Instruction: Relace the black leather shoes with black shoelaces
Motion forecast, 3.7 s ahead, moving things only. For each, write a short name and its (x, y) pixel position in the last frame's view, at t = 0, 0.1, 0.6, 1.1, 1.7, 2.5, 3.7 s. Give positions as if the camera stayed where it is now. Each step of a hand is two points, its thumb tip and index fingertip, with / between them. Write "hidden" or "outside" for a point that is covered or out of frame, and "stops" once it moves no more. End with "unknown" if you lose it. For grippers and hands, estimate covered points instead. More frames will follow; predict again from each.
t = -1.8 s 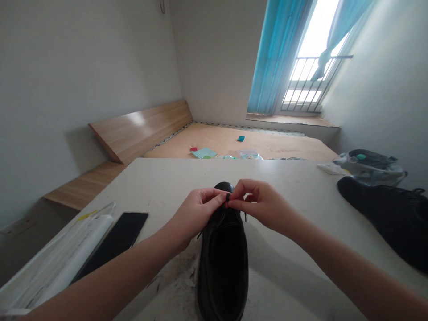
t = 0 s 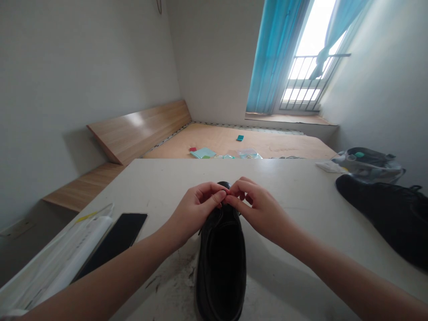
black shoelace: (225, 198) (225, 198) (223, 202) (224, 198) (231, 203) (229, 204) (231, 209)
left hand: (231, 193)/(229, 195) (230, 192)/(228, 196) (229, 193)/(230, 199) (228, 201)/(230, 195) (226, 215)/(227, 220) (223, 209)/(220, 212) (226, 216)/(222, 221)
right hand: (227, 197)/(233, 204) (229, 196)/(234, 205) (236, 203)/(231, 207) (230, 204)/(230, 203) (232, 196)/(228, 204) (235, 198)/(236, 204) (229, 198)/(230, 206)

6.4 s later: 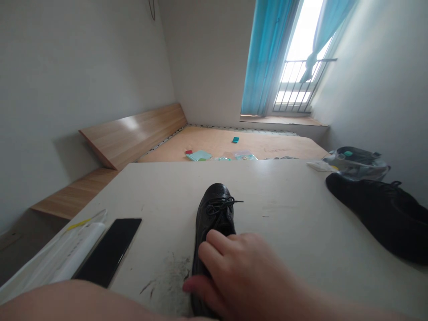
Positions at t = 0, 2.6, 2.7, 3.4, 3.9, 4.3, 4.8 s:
black leather shoe: (213, 228) (311, 185) stops
black leather shoe: (381, 214) hidden hidden (203, 252) (207, 254) (210, 250) (207, 244)
black shoelace: (221, 205) (318, 165) stops
black shoelace: (393, 185) hidden hidden (194, 210) (209, 214) (220, 209) (208, 206)

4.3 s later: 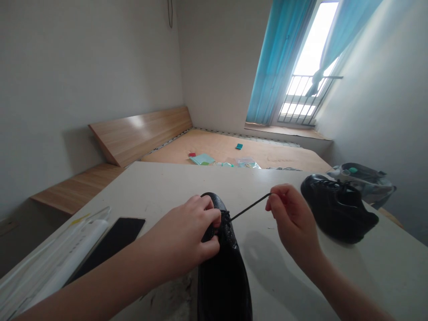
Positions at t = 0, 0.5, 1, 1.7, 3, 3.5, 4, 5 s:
black leather shoe: (224, 262) (225, 259) (220, 257) (222, 257) (222, 251) (223, 252) (223, 253) (216, 242)
black shoelace: (233, 218) (229, 219) (209, 243) (225, 219) (228, 210) (217, 242) (220, 221) (224, 196)
left hand: (215, 237)/(215, 235) (229, 229)/(219, 233) (208, 177)/(197, 228) (226, 198)/(215, 225) (191, 221)/(196, 235) unknown
right hand: (271, 195)/(270, 201) (246, 214)/(240, 218) (230, 261)/(230, 269) (232, 226)/(223, 222) (247, 184)/(251, 185) (218, 234)/(216, 230) (224, 228)/(219, 232) (239, 180)/(256, 194)

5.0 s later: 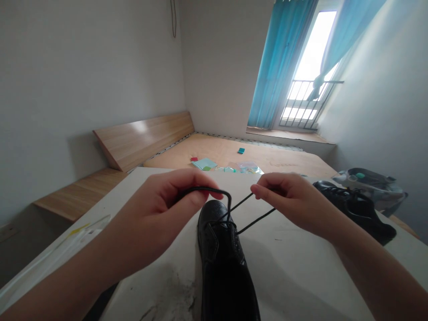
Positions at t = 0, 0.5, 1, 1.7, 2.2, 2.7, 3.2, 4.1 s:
black leather shoe: (226, 267) (226, 267) (226, 267) (230, 275) (230, 277) (230, 277) (230, 277) (237, 279)
black shoelace: (231, 210) (235, 215) (180, 290) (244, 210) (241, 210) (241, 193) (236, 173) (259, 232)
left hand: (211, 188)/(220, 194) (250, 240)/(221, 253) (243, 234)/(233, 242) (218, 244)/(232, 202) (207, 217)/(210, 219) (208, 204)/(200, 214) (222, 204)/(212, 222) (232, 286)/(242, 247)
right hand: (247, 191)/(264, 206) (258, 212)/(253, 224) (229, 267)/(225, 284) (259, 168)/(251, 181) (254, 205)/(257, 197) (251, 192)/(255, 202) (249, 183)/(257, 196) (262, 239)/(255, 235)

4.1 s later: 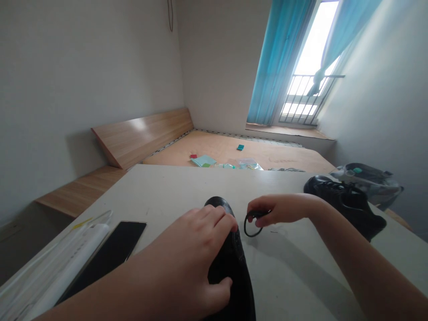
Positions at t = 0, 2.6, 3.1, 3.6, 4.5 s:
black leather shoe: (231, 265) (213, 269) (230, 272) (222, 278) (205, 290)
black shoelace: (253, 223) (263, 236) stops
black insole: hidden (226, 256) (238, 181) (227, 232) (235, 253)
left hand: (226, 271)/(236, 237) (201, 240)/(217, 231) (213, 286)/(227, 243) unknown
right hand: (256, 230)/(250, 226) (234, 279)/(230, 286) (289, 152)/(286, 160) (244, 239)/(233, 235) (255, 236)/(224, 242)

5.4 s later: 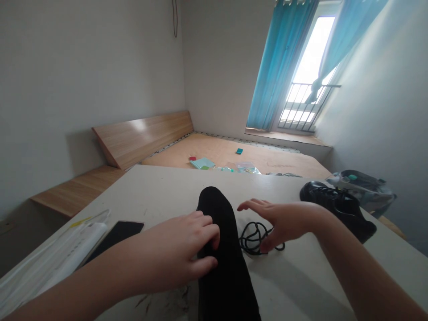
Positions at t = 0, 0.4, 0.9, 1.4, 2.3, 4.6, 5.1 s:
black leather shoe: (206, 294) (240, 271) (242, 274) (203, 274) (203, 274) (151, 170) (152, 170)
black shoelace: (256, 239) (251, 237) (249, 226) (229, 198) (214, 227) hidden hidden
black insole: (226, 254) (225, 253) (225, 253) (225, 254) (224, 262) (147, 155) (147, 156)
left hand: (214, 263)/(214, 258) (214, 262)/(214, 259) (215, 264)/(214, 259) (210, 226)/(211, 232) (212, 249)/(209, 264) unknown
right hand: (261, 247)/(236, 209) (259, 251)/(249, 234) (241, 216)/(240, 211) (235, 188)/(232, 185) (219, 242)/(213, 252) (175, 167)/(177, 163) (213, 218)/(204, 200)

